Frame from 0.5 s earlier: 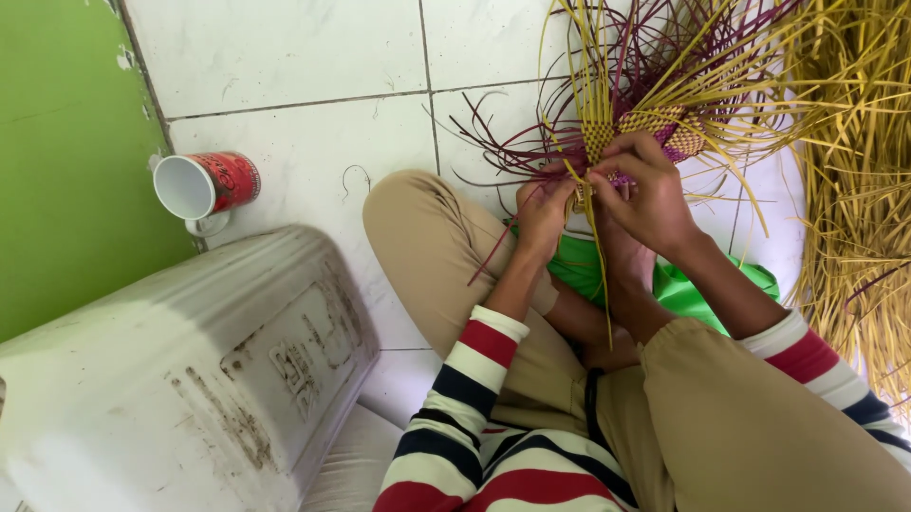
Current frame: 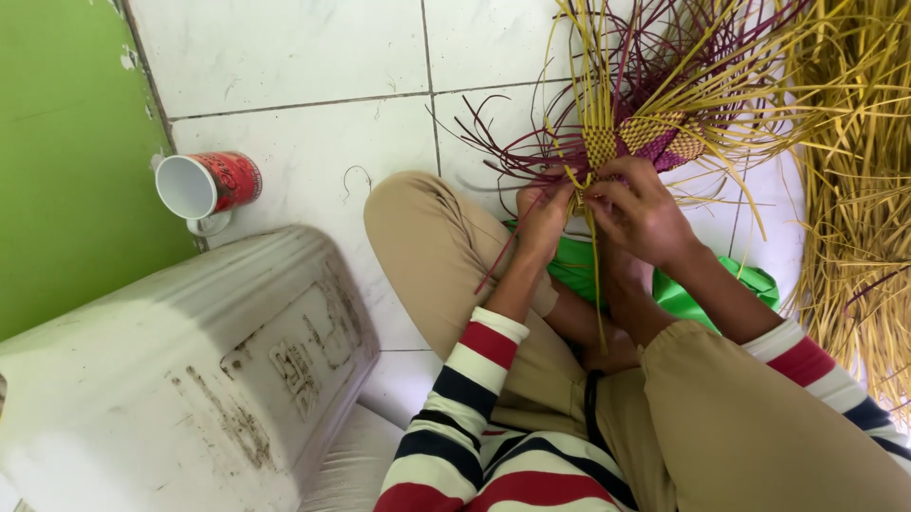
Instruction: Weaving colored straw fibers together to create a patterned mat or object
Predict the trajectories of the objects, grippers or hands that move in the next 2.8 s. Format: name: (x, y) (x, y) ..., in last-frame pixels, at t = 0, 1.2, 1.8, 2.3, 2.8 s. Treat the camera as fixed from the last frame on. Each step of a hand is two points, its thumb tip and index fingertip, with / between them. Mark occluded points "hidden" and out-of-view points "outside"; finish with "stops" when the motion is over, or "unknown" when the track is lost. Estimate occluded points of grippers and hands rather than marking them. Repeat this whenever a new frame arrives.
left hand: (581, 175)/(583, 168) (581, 179)/(585, 192) (578, 157)/(553, 201) (599, 160)/(580, 177) (585, 188)/(586, 182)
right hand: (592, 199)/(592, 187) (656, 165)/(651, 178) (690, 159)/(680, 167) (573, 207)/(604, 201) (602, 196)/(605, 185)

